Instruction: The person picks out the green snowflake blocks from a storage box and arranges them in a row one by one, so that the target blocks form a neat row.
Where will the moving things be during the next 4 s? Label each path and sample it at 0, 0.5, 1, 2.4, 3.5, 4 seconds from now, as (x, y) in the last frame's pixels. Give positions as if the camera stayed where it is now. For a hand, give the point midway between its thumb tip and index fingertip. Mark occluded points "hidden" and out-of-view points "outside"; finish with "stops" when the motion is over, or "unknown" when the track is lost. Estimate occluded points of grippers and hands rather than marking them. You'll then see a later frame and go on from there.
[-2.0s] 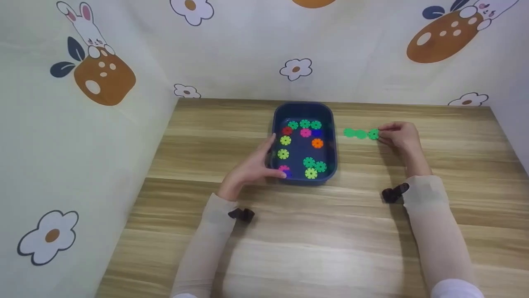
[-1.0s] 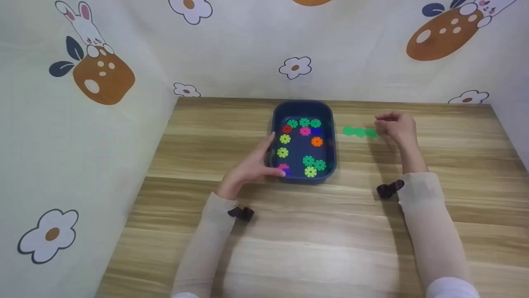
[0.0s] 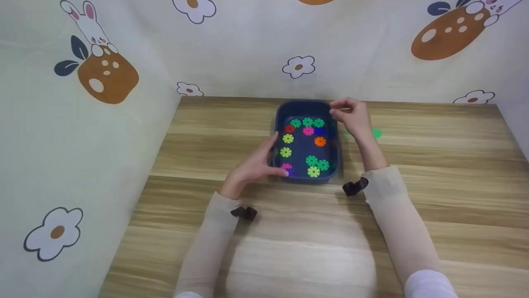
green snowflake block: (296, 123) (296, 123) (294, 123) (294, 141) (290, 135) (289, 129)
right hand: (328, 110) (306, 113) (293, 121) (292, 144) (289, 134) (289, 127)

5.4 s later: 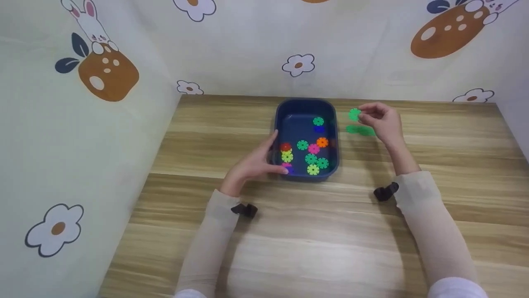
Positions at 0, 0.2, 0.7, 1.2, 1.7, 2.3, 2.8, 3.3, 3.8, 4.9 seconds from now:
green snowflake block: (355, 114) (363, 115) (386, 119) (389, 127) (388, 131) stops
right hand: (356, 115) (364, 115) (387, 119) (391, 127) (390, 132) (388, 125) (372, 117) (348, 115) (324, 119) (295, 138)

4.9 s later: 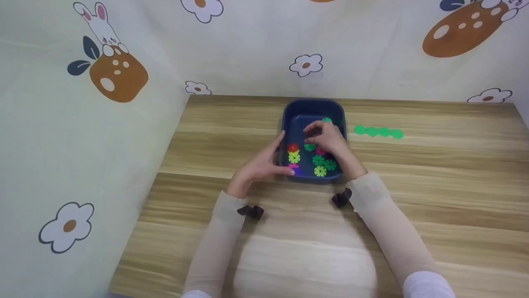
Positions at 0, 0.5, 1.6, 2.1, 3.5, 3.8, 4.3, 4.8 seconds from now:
green snowflake block: (310, 147) (309, 147) (301, 147) (300, 137) (407, 120) (411, 126) (411, 133) (411, 134)
right hand: (302, 139) (304, 150) (299, 146) (299, 136) (407, 120) (411, 126) (410, 132) (412, 135)

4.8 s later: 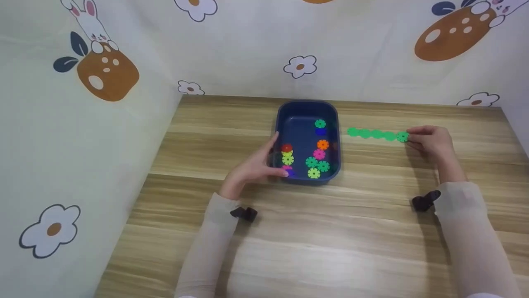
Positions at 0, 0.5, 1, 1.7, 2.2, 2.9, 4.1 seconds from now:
green snowflake block: (312, 162) (312, 162) (312, 162) (312, 162) (312, 162) (312, 162) (302, 171)
right hand: (403, 137) (405, 136) (399, 131) (380, 125) (357, 126) (319, 132) (300, 168)

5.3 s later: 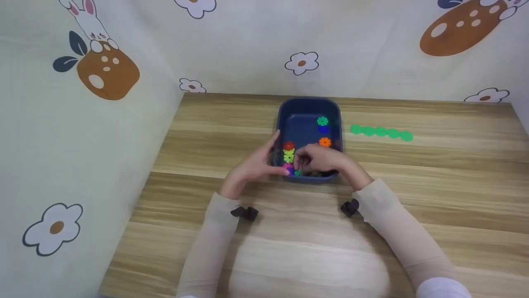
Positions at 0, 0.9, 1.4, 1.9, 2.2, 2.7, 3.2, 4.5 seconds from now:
green snowflake block: (298, 172) (294, 158) (308, 145) (336, 130) (365, 122) (403, 121) (420, 129) (420, 139)
right hand: (298, 173) (293, 156) (307, 143) (336, 128) (365, 120) (405, 121) (421, 131) (422, 136)

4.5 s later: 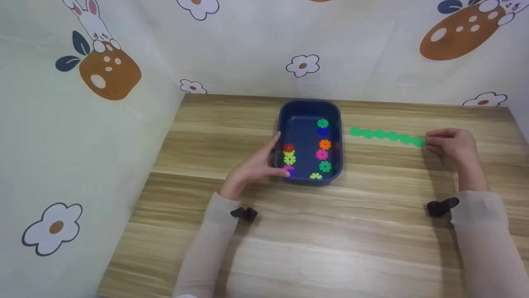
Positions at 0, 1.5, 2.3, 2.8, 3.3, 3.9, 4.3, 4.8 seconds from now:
green snowflake block: (322, 123) (320, 125) (301, 137) (294, 149) (292, 149) (289, 145) (292, 135) (334, 116)
right hand: (421, 139) (315, 117) (296, 139) (292, 151) (290, 151) (289, 143) (292, 132) (335, 114)

